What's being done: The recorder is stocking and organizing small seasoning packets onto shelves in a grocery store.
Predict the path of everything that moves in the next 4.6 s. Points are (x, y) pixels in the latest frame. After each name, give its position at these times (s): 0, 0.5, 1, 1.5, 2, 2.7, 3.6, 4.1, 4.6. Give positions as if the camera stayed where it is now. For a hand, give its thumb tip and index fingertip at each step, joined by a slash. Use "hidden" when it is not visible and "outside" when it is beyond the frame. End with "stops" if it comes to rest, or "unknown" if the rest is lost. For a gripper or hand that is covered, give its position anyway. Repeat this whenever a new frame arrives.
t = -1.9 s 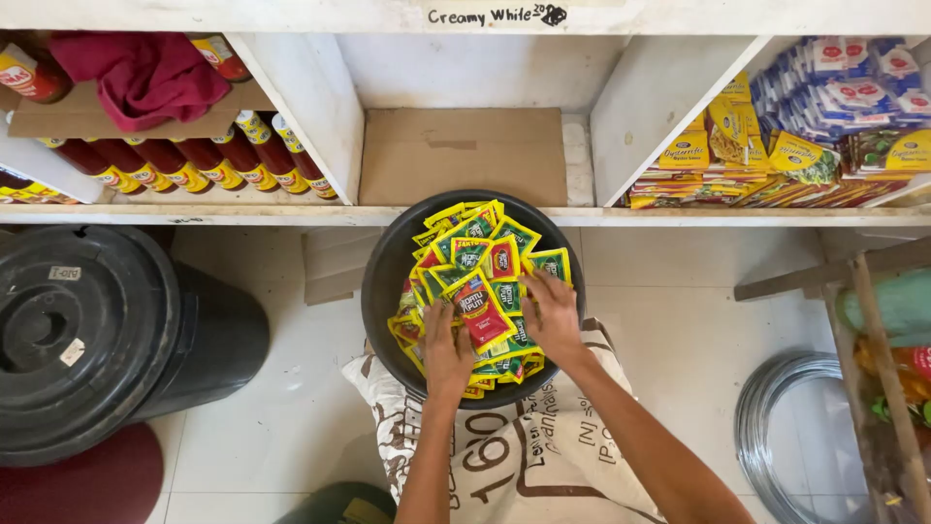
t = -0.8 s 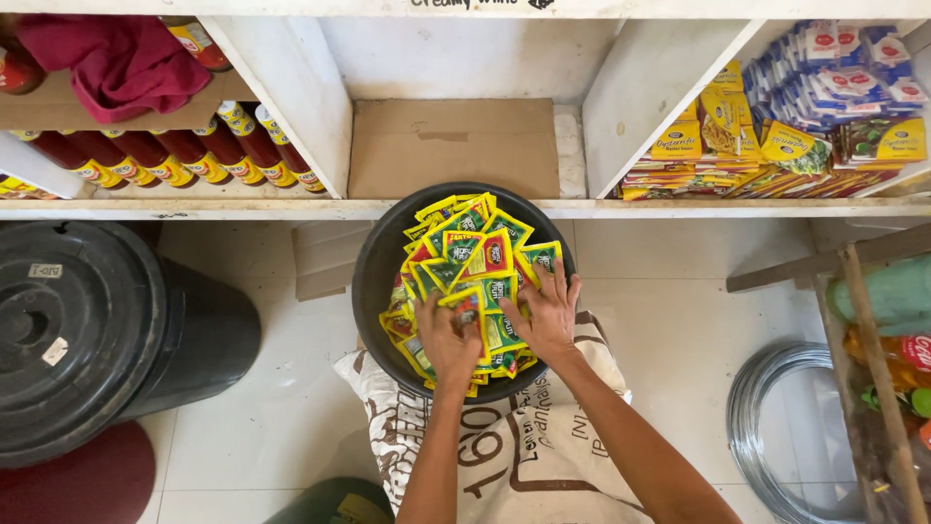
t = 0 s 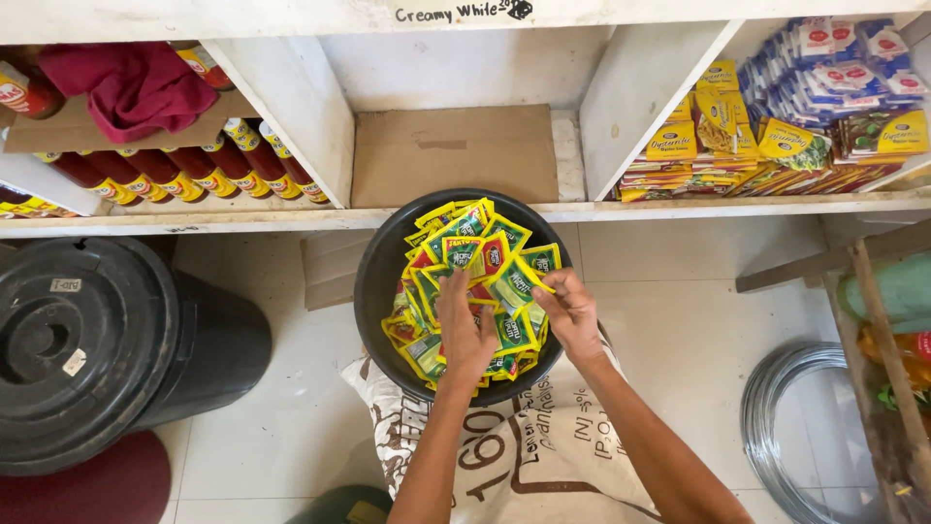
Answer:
green Datu Puti sachet with yellow border: (519, 290) (497, 307) (520, 309) (517, 313) (509, 310) (542, 242) outside outside outside
red Datu Puti sachet with yellow border: (477, 320) (459, 352) stops
left hand: (485, 309)/(459, 275) (517, 326)/(503, 290) (502, 327)/(491, 302) (497, 310)/(496, 306) (484, 305)/(483, 300) (537, 273)/(513, 217) outside outside outside
right hand: (535, 292)/(540, 289) (522, 286)/(519, 271) (537, 322)/(536, 315) (535, 328)/(532, 319) (545, 333)/(548, 322) (576, 289)/(573, 247) outside outside outside

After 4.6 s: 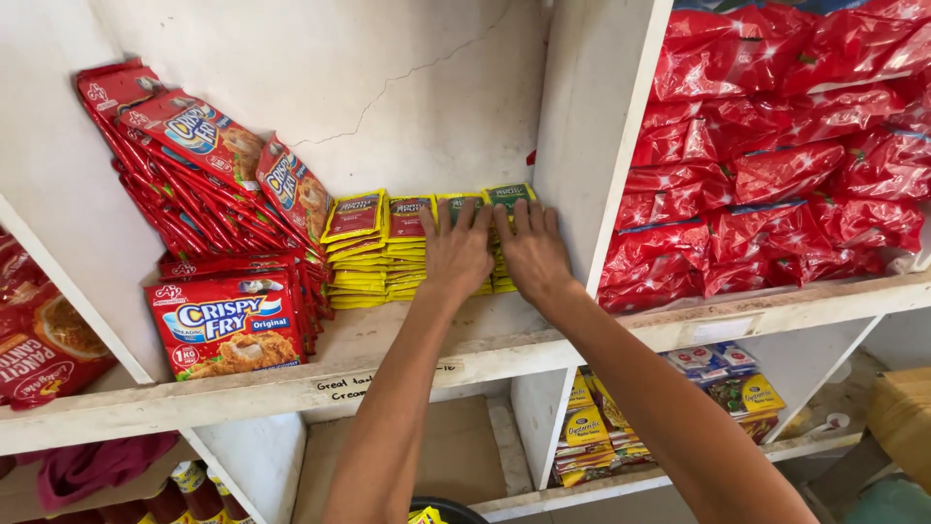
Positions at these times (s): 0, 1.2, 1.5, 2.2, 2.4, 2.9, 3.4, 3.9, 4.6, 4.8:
left hand: (484, 253)/(488, 205) (487, 304)/(483, 295) (446, 378)/(471, 372) (396, 466)/(422, 448) (375, 520)/(387, 513) outside outside outside outside outside
right hand: (511, 239)/(504, 204) (468, 382)/(464, 364) (464, 457)/(464, 434) outside outside outside outside outside outside outside

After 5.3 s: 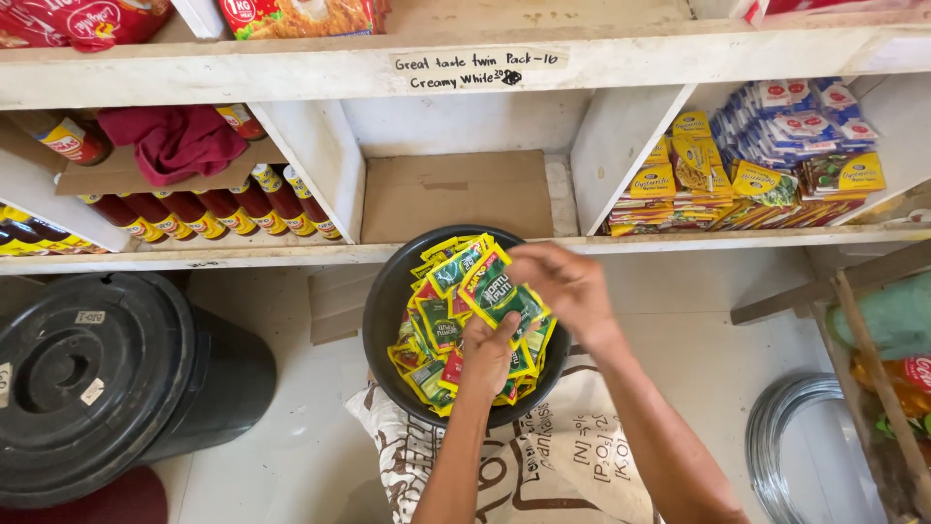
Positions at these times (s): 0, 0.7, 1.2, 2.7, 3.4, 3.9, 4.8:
green Datu Puti sachet with yellow border: (498, 293) (491, 286) (494, 282) outside outside outside outside
left hand: (521, 315)/(513, 305) (513, 317)/(502, 283) (519, 314)/(499, 276) (552, 60)/outside outside outside outside
right hand: (521, 272)/(515, 254) (543, 294)/(536, 280) (539, 295)/(546, 263) (614, 73)/(613, 23) outside outside outside

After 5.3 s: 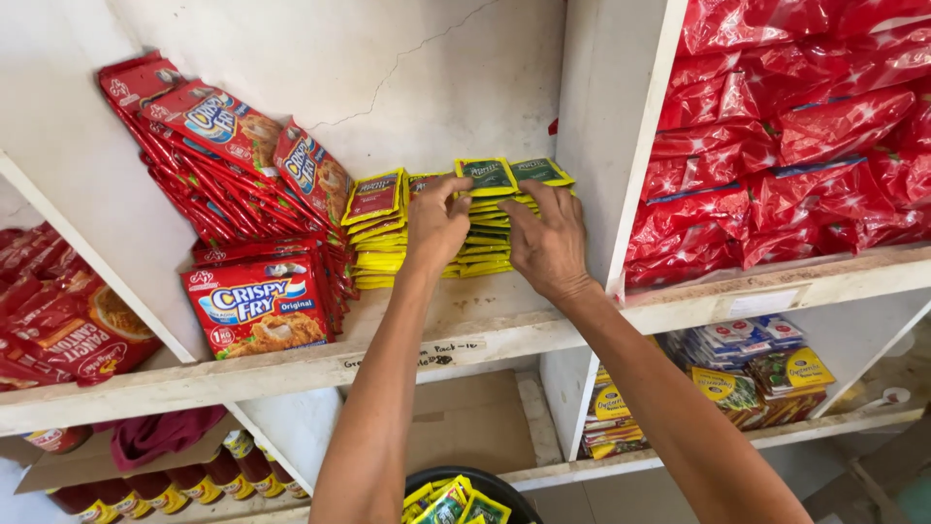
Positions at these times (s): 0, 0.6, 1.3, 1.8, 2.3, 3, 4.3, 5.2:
red Datu Puti sachet with yellow border: outside outside outside outside (465, 515) (466, 501) outside (435, 469)
left hand: (468, 199)/(470, 181) (418, 440)/(418, 417) outside outside outside/(453, 513) outside/(457, 495) outside (447, 493)/(425, 453)
right hand: (518, 223)/(504, 202) (530, 375)/(525, 362) outside outside outside outside outside (488, 496)/(496, 456)

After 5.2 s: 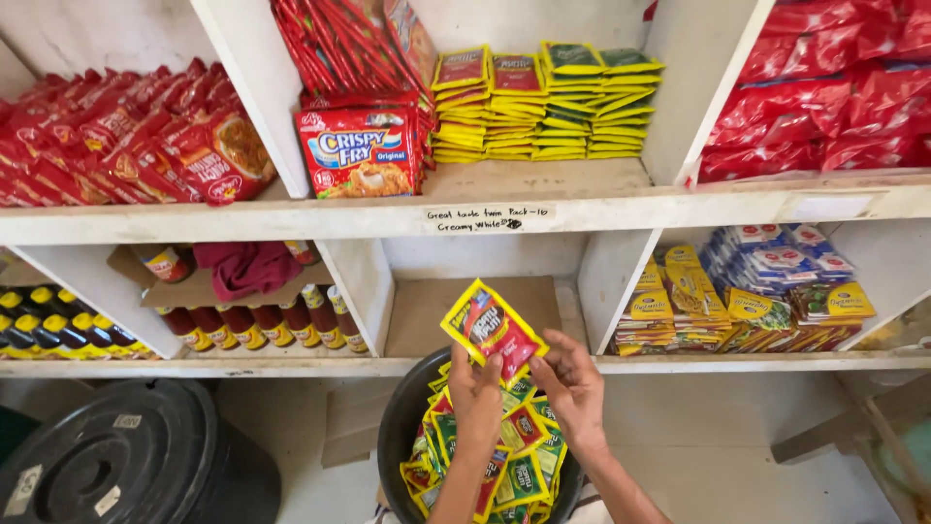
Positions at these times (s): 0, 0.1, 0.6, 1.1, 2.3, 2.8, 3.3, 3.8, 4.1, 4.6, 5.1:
red Datu Puti sachet with yellow border: (493, 332) (495, 307) (508, 133) (513, 60) (511, 66) stops
left hand: (501, 355)/(483, 321) (499, 329)/(479, 296) (493, 155)/(470, 116) (496, 80)/(488, 35) (483, 110)/(478, 66) (472, 118)/(485, 88) (500, 202)/(506, 182) (487, 442)/(481, 418) (458, 479)/(453, 450) (471, 470)/(457, 461) (489, 467)/(468, 462)
right hand: (535, 363)/(545, 333) (533, 346)/(540, 317) (548, 180)/(552, 156) (551, 85)/(549, 72) (542, 101)/(529, 84) (515, 109)/(501, 88) (532, 155)/(517, 141) (532, 318)/(525, 302) (520, 419)/(517, 406) (504, 470)/(508, 461) (507, 468)/(513, 464)

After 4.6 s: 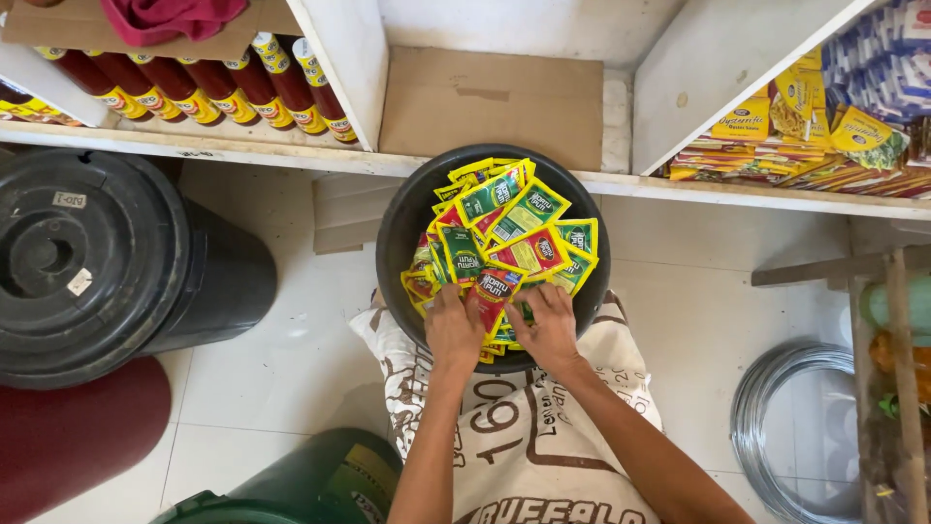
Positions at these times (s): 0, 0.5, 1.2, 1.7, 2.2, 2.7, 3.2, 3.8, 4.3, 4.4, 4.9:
red Datu Puti sachet with yellow border: (493, 295) (501, 294) (471, 306) (513, 304) (512, 309) (502, 303) (476, 311) (511, 293) (541, 238) (547, 214) outside
left hand: (473, 301)/(458, 291) (491, 297)/(469, 289) (466, 313)/(458, 295) (493, 292)/(496, 281) (495, 294)/(500, 281) (470, 284)/(476, 273) (467, 269)/(498, 254) (471, 268)/(474, 268) (519, 271)/(494, 207) (521, 251)/(491, 176) outside
right hand: (510, 308)/(517, 300) (513, 304)/(520, 301) (542, 264)/(560, 256) (526, 286)/(523, 282) (531, 277)/(532, 274) (521, 294)/(523, 291) (516, 310)/(521, 298) (533, 308)/(529, 276) (573, 255)/(575, 213) (587, 238)/(590, 185) outside

